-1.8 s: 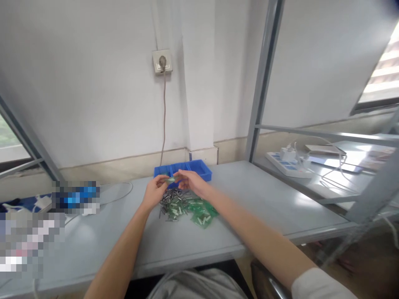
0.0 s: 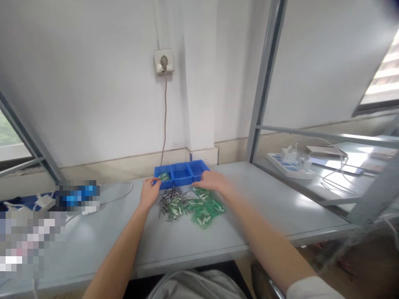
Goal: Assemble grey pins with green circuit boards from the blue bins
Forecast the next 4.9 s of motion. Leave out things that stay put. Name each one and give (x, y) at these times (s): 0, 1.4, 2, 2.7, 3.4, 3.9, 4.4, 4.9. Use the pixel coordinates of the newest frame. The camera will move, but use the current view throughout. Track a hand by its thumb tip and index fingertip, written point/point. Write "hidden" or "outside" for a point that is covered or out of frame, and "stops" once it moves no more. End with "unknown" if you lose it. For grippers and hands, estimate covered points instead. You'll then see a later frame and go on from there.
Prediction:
left hand: (160, 181)/(161, 181) (170, 180)/(168, 179) (169, 180)/(168, 179) (165, 178)/(167, 176) (167, 179)/(170, 177) (162, 179)/(164, 174) (162, 180)/(164, 175) (161, 180)/(163, 178)
right hand: (193, 184)/(203, 184) (173, 178)/(175, 176) (172, 180)/(174, 183) (178, 184)/(169, 176) (177, 178)/(172, 172) (180, 175)/(178, 170) (186, 179)/(187, 181) (197, 189)/(199, 184)

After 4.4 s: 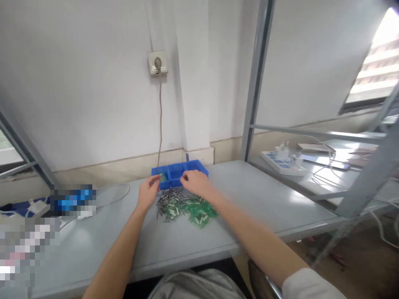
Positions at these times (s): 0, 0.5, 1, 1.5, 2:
left hand: (159, 182)/(161, 176) (158, 181)/(160, 179) (161, 182)/(163, 180) (171, 185)/(171, 185) (167, 181)/(167, 179)
right hand: (183, 179)/(184, 182) (194, 189)/(196, 184) (190, 175)/(191, 176) (176, 176)/(174, 177) (171, 181)/(171, 182)

